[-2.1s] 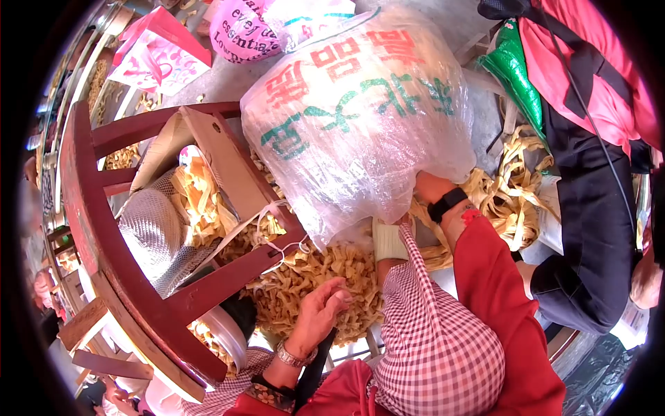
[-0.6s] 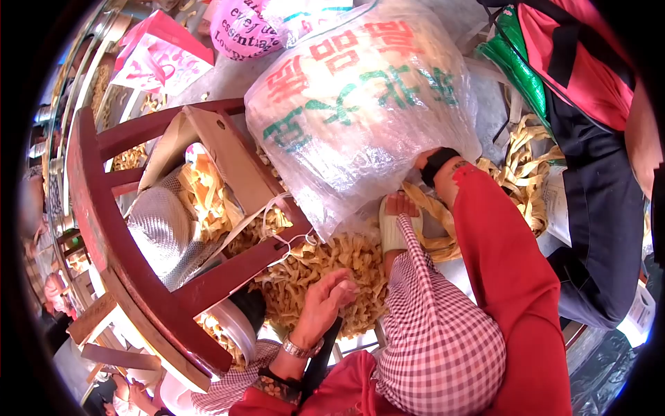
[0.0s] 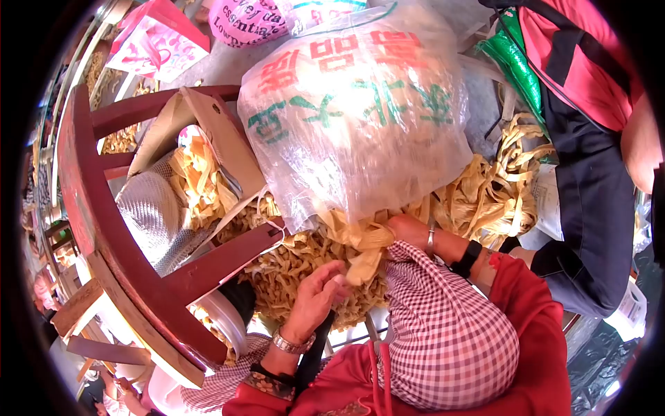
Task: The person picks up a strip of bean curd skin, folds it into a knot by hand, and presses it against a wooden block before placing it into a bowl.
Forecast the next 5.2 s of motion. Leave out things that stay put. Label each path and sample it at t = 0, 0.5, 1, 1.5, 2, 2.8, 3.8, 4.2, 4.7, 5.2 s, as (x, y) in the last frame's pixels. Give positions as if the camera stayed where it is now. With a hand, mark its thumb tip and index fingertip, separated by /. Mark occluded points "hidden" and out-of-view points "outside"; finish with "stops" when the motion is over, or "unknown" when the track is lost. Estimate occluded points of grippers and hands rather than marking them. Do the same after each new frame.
long bean curd skin strip: hidden hidden hidden hidden hidden outside (271, 391) (280, 393) (289, 404) (300, 409)
bunch of bean curd skin strips: (359, 237) (364, 223) (368, 220) (391, 215) (370, 272) stops
left hand: (341, 278)/(343, 265) (345, 280)/(349, 268) (341, 275)/(347, 265) (339, 275)/(344, 265) (336, 286)/(343, 272) (277, 413)/(309, 394) (255, 356)/(267, 349) (241, 356)/(254, 355) (229, 367)/(239, 374) (236, 370)/(244, 376)
right hand: (378, 249)/(372, 234) (396, 229)/(386, 205) (403, 225)/(396, 209) (402, 239)/(399, 229) (412, 234)/(413, 225) outside outside (294, 413)/(283, 414) outside/(300, 409) outside

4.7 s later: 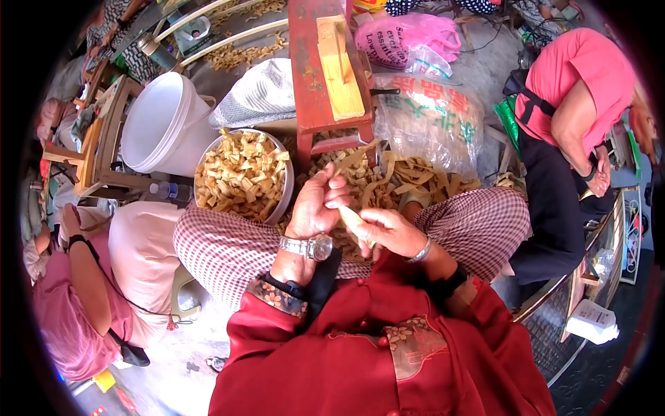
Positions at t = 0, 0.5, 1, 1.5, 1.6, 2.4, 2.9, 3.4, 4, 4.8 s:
long bean curd skin strip: (352, 220) (362, 227) (364, 276) (378, 232) (394, 252) (369, 200) (409, 166) (421, 155) (400, 162) (368, 191)
left hand: (327, 164)/(329, 173) (326, 172)/(328, 180) (358, 196)/(365, 205) (350, 287)/(358, 289) (344, 350)/(363, 344) (367, 169)/(383, 172) (317, 185)/(328, 171) (284, 184)/(290, 181) (357, 157)/(376, 166) (365, 191)/(363, 178)
right hand: (358, 227)/(357, 234) (395, 244)/(405, 239) (380, 312)/(389, 303) (424, 230)/(370, 231) (452, 190)/(387, 197) (349, 248)/(343, 243) (500, 143)/(486, 146) (529, 122)/(521, 121) (415, 173)/(395, 181) (374, 180)/(365, 189)

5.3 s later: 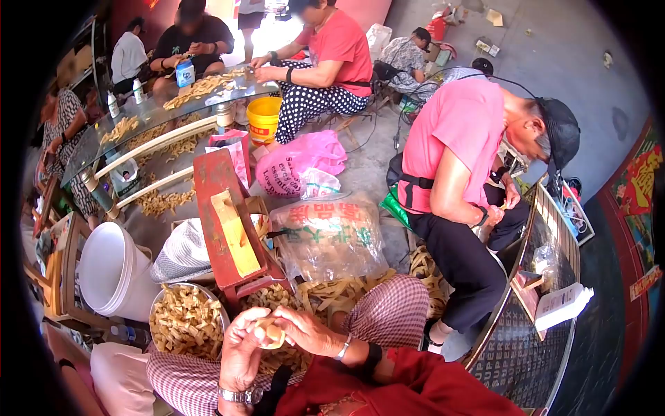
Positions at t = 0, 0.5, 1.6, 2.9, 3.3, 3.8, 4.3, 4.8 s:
long bean curd skin strip: (271, 334) (286, 338) (257, 314) (266, 317) (249, 311) (257, 329) (253, 315) (250, 312)
left hand: (266, 328)/(265, 313) (271, 321)/(285, 317) (256, 307)/(260, 307) (253, 310)/(267, 319) (249, 323)/(255, 331) (252, 324)/(243, 321) (270, 312)/(252, 287) (227, 298)/(254, 295)
right hand: (277, 324)/(272, 320) (285, 317)/(283, 308) (278, 317)/(281, 318) (256, 371)/(260, 361) (249, 304)/(246, 305) (249, 317)/(255, 325) (256, 299)/(255, 309) (262, 288)/(262, 294)

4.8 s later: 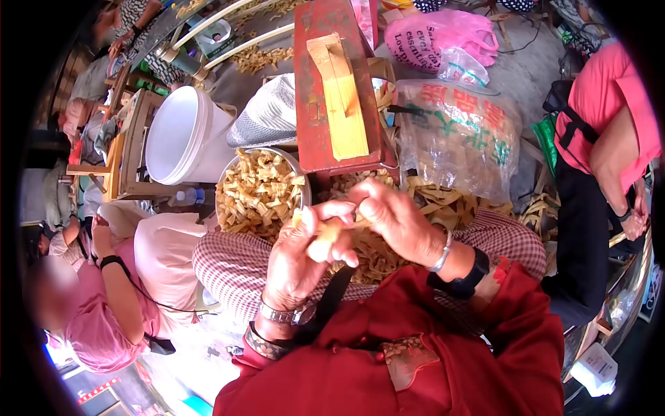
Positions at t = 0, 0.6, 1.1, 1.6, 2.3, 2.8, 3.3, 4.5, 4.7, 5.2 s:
long bean curd skin strip: (330, 233) (322, 212) (333, 121) (352, 137) (316, 225) (344, 233) (325, 238) (331, 214) (329, 221) (324, 216)
left hand: (298, 207)/(344, 208) (301, 201)/(314, 199) (291, 116)/(302, 117) (308, 140)/(308, 151) (301, 197)/(323, 187) (335, 224)/(331, 248) (317, 232)/(320, 216) (269, 201)/(312, 205) (302, 206)/(327, 206) (295, 209)/(300, 206)
right hand: (360, 199)/(358, 203) (345, 225)/(352, 226) (373, 125)/(391, 134) (367, 148)/(369, 147) (329, 246)/(334, 247) (342, 206)/(337, 209) (332, 228)/(332, 222) (360, 204)/(365, 206) (345, 222)/(350, 227) (346, 220)/(362, 223)

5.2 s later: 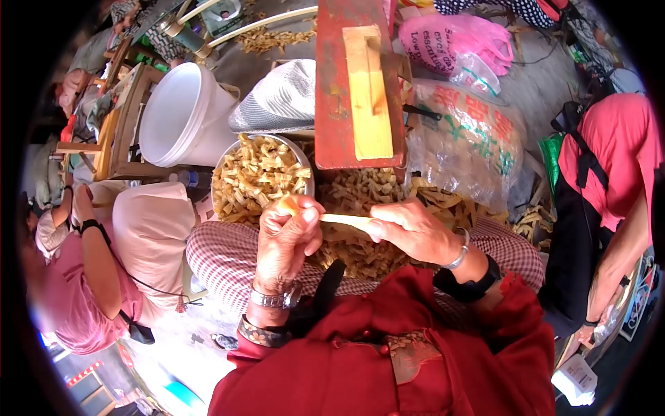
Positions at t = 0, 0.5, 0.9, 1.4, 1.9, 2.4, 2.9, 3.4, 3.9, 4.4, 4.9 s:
long bean curd skin strip: (343, 219) (388, 92) (379, 147) (345, 264) (341, 222) (357, 247) (371, 241) (349, 210) (343, 225) (373, 94) (344, 178)
left hand: (313, 210)/(317, 207) (346, 82)/(354, 91) (347, 160)/(341, 156) (359, 203)/(371, 204) (332, 231)/(333, 223) (341, 241)/(350, 215) (359, 220)/(369, 198) (278, 199)/(318, 198) (322, 212)/(323, 212) (335, 88)/(339, 95) (343, 190)/(329, 173)
right hand: (367, 226)/(379, 229) (422, 98)/(432, 112) (402, 162)/(399, 163) (328, 308)/(336, 300) (349, 221)/(343, 235) (362, 233)/(360, 231) (372, 206)/(365, 186) (389, 198)/(390, 203) (362, 230)/(371, 229) (411, 100)/(423, 107) (373, 192)/(370, 185)

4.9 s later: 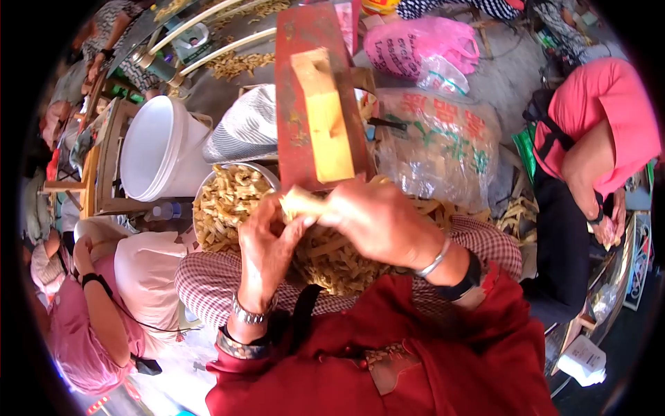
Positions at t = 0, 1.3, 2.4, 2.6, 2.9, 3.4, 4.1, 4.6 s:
long bean curd skin strip: (306, 204) (317, 268) (311, 231) (309, 230) (310, 238) (327, 136) (296, 282) (316, 264)
left hand: (309, 214)/(295, 199) (303, 268)/(300, 242) (251, 224)/(289, 218) (285, 225)/(304, 221) (286, 229)/(292, 228) (283, 129)/(290, 133) (318, 236)/(321, 230) (297, 212)/(315, 217)
right hand: (332, 216)/(329, 210) (323, 260)/(324, 248) (342, 229)/(349, 232) (334, 234)/(336, 236) (332, 244)/(340, 244) (377, 137)/(388, 150) (311, 284)/(310, 273) (308, 304)/(309, 308)

